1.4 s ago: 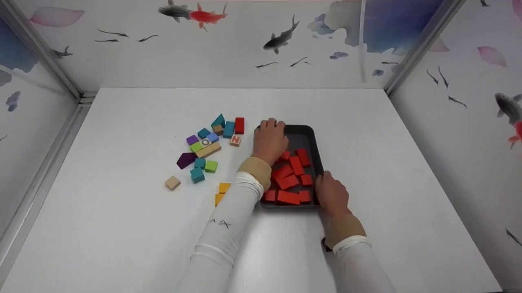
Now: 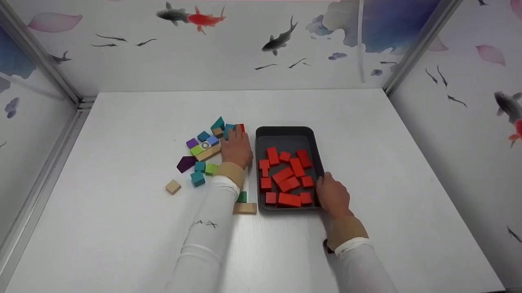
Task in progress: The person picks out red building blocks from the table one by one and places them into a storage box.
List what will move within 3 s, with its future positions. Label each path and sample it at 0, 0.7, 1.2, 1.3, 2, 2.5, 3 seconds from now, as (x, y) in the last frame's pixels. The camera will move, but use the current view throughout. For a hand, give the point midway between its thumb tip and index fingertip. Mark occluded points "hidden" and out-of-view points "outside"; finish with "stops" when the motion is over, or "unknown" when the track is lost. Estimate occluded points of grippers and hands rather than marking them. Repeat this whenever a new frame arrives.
red rectangular block: (241, 128) hidden hidden hidden (250, 134) (277, 131) (293, 137)
left hand: (250, 142) (250, 136) (248, 136) (248, 137) (253, 133) (280, 132) (295, 136)

